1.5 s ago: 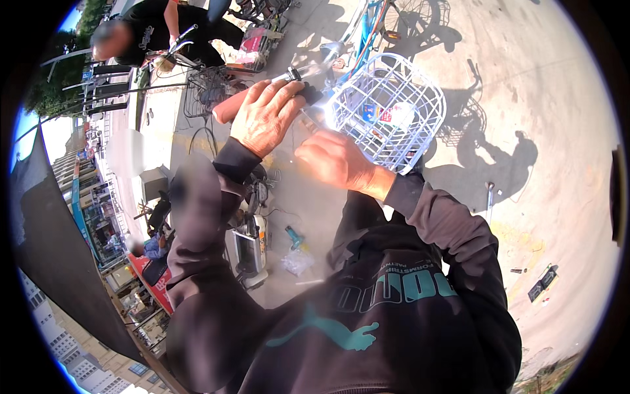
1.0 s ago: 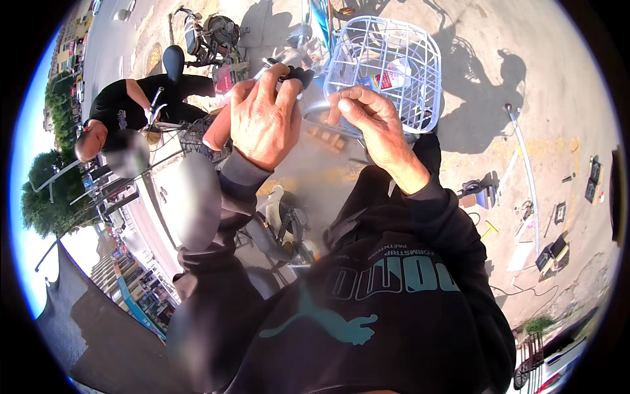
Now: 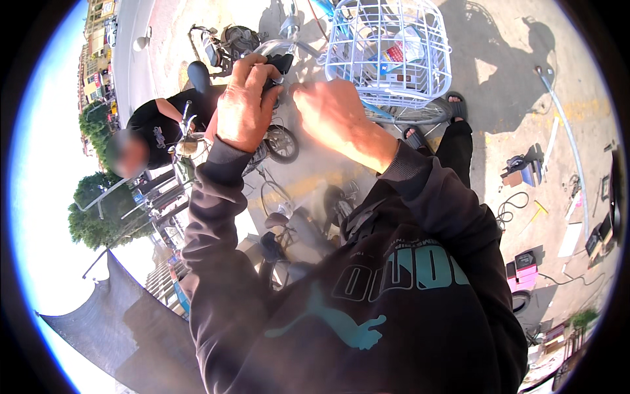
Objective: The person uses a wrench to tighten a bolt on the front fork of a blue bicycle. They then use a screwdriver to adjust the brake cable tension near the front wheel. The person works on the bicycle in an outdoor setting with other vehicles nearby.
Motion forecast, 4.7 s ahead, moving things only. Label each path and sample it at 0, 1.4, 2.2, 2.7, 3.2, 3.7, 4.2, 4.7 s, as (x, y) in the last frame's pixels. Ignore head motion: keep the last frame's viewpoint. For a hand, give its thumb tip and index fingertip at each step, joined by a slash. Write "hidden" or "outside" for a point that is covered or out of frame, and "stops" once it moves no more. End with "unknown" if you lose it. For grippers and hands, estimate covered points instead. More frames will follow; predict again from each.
blue bicycle with white basket: (327, 22) (334, 32) (332, 38) (328, 19) (332, 26) (332, 29) (337, 38) (337, 42)
thin steel brake wire: (290, 89) (290, 112) (286, 85) (305, 106) (321, 30) (324, 31) (317, 31) (318, 37)
left hand: (276, 89)/(275, 72) (273, 92)/(276, 73) (275, 92)/(273, 75) (289, 87)/(282, 80) (291, 94)/(284, 82) (275, 97)/(289, 81) (279, 93)/(280, 83) (281, 95)/(279, 84)
right hand: (305, 103)/(306, 101) (294, 84)/(287, 94) (289, 85)/(292, 89) (314, 34)/(307, 51) outside/(339, 10) outside outside outside

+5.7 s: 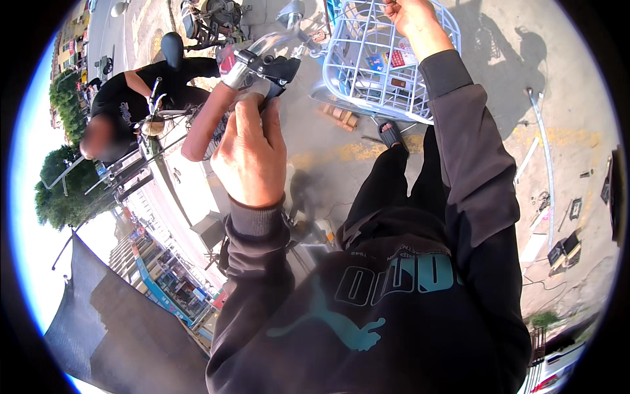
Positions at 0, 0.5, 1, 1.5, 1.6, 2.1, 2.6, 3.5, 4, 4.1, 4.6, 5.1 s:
thin steel brake wire: (345, 22) (385, 42) (459, 21) (542, 73) (577, 63) hidden outside outside outside outside outside outside
left hand: (272, 100)/(260, 95) (280, 119)/(268, 118) (521, 44)/(506, 10) (485, 104)/(482, 98) (493, 107)/(490, 103) (492, 124)/(489, 123) (509, 96)/(506, 99) outside outside/(442, 3) (443, 1)/(451, 15) (410, 43)/(408, 48) (387, 29)/(384, 32)
right hand: outside (451, 4)/(445, 5) (538, 32)/(534, 30) unknown

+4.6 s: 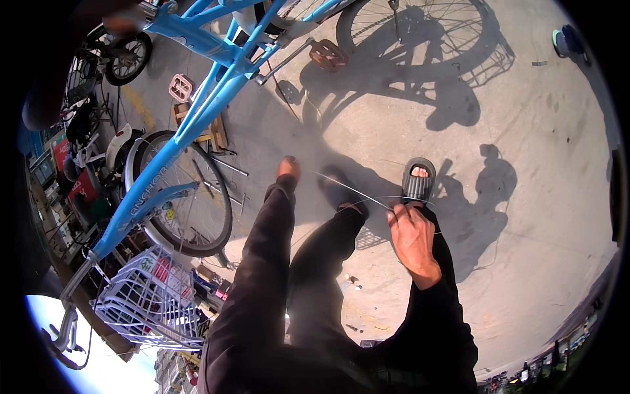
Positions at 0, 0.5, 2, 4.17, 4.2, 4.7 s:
thin steel brake wire: (359, 193) (371, 153) hidden hidden hidden hidden
reddish-brown cable housing: (285, 97) (291, 84) hidden hidden hidden hidden
left hand: (297, 159)/(293, 158) (309, 112)/(305, 109) unknown
right hand: (392, 214)/(395, 209) (417, 215)/(414, 207) unknown

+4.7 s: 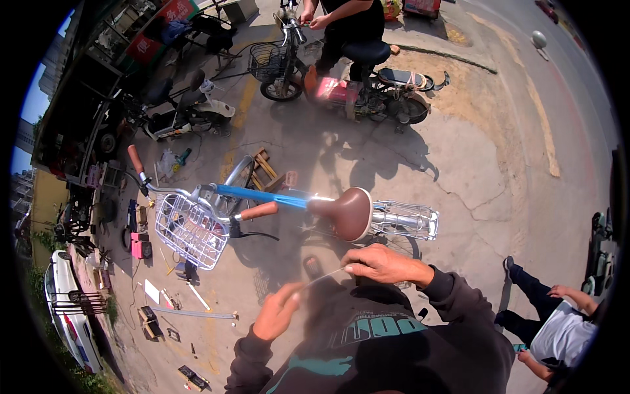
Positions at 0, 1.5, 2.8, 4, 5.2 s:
thin steel brake wire: (327, 275) (301, 299) (304, 245) (296, 239) (266, 261)
reddish-brown cable housing: (298, 288) (241, 346) (289, 312) (237, 335) (265, 319)
left hand: (298, 296)/(302, 288) (295, 308)/(293, 308) (293, 312)/(292, 314) (289, 310)/(285, 314) (265, 321)/(266, 324)
right hand: (350, 273)/(348, 265) (308, 300)/(304, 296) (308, 305)/(307, 300) (296, 307)/(298, 301) (274, 315)/(274, 311)

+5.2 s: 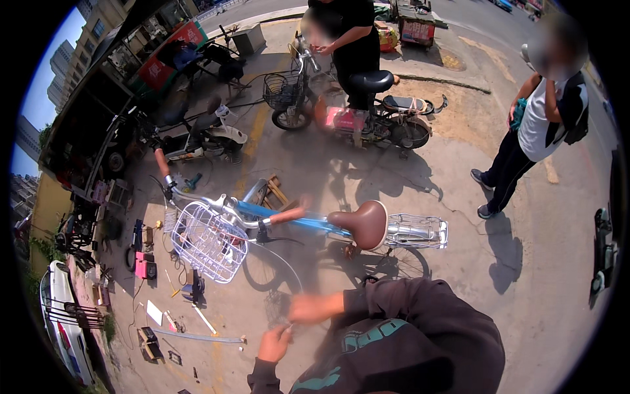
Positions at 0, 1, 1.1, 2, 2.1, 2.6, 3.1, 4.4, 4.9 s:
thin steel brake wire: (290, 268) (272, 265) (273, 265) (211, 223) (199, 209) (185, 203) (186, 200) (185, 204) (181, 206)
reddish-brown cable housing: (287, 328) (262, 317) (237, 358) (234, 303) (229, 301) (241, 248) (250, 247) (204, 228) (198, 224)
left hand: (288, 329)/(289, 333) (265, 313)/(268, 316) (266, 317)/(269, 321) (217, 280)/(225, 280) (208, 269)/(216, 267) (202, 221)/(214, 223) (208, 217)/(217, 215) (184, 209)/(198, 208) (185, 212)/(191, 208)
right hand: (298, 322)/(298, 318) (279, 283)/(283, 282) (280, 283)/(282, 289) (242, 302)/(245, 295) (239, 316)/(242, 309) (266, 264)/(266, 260) (271, 261)/(275, 262) (215, 242)/(220, 242) (203, 231)/(206, 231)

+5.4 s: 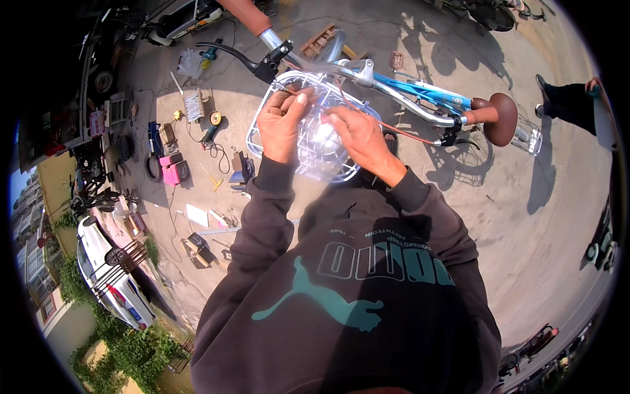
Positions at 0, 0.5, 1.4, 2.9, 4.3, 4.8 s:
blue bicycle with white basket: (408, 94) (408, 94) (398, 86) (386, 92) (379, 76) (379, 76)
reddish-brown cable housing: (317, 106) (349, 119) (312, 84) (302, 55) (330, 78) (330, 69)
left hand: (302, 94)/(300, 85) (299, 94)/(295, 82) (268, 44)/(286, 42) (311, 28)/(316, 21) (310, 131)/(316, 129) (308, 117)/(313, 114)
right hand: (333, 120)/(330, 113) (400, 172)/(409, 158) (430, 146)/(452, 141) (359, 173)/(384, 183) (337, 180)/(345, 173) (302, 144)/(303, 143)

